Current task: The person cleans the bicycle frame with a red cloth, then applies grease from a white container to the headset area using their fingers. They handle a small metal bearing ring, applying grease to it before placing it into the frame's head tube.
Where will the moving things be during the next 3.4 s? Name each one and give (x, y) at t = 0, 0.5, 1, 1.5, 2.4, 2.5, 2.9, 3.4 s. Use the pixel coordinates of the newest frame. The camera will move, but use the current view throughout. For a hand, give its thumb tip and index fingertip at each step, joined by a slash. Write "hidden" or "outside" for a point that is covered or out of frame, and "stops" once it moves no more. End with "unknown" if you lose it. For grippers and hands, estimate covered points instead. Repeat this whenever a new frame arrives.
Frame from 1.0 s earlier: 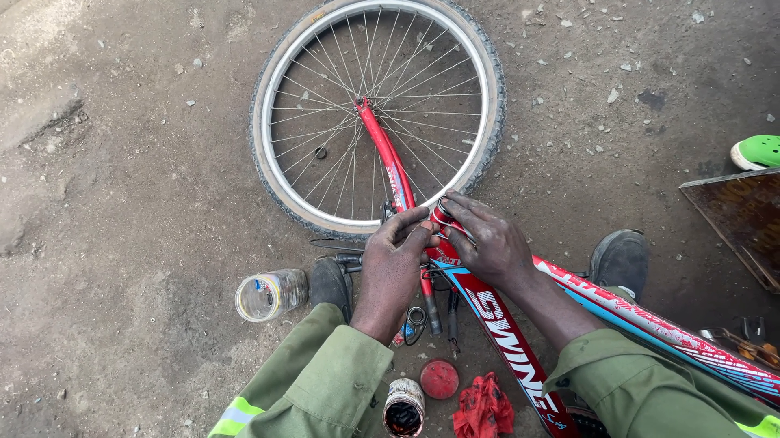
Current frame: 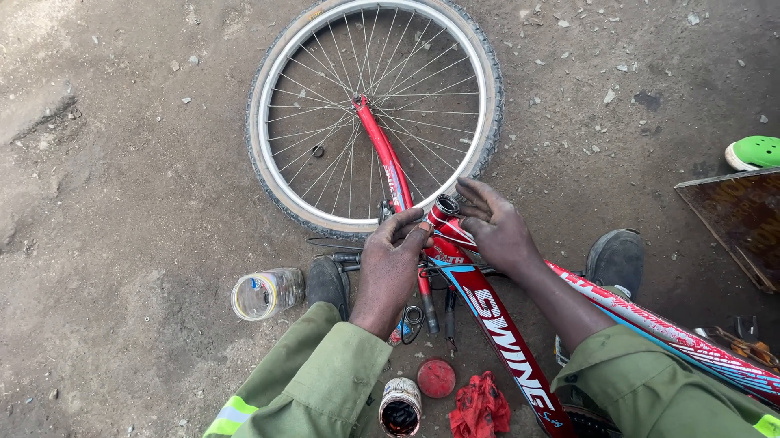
red SWING bicycle frame: (491, 314) (491, 309) (492, 314) (500, 333) (500, 333) (500, 333) (501, 320) (505, 359)
left hand: (429, 227)/(424, 214) (424, 234)/(419, 216) (383, 254)/(386, 232) outside outside outside outside/(355, 427) (458, 302)/(446, 325)
right hand: (466, 227)/(460, 181) (546, 246)/(540, 216) (739, 298)/(737, 269) outside unknown

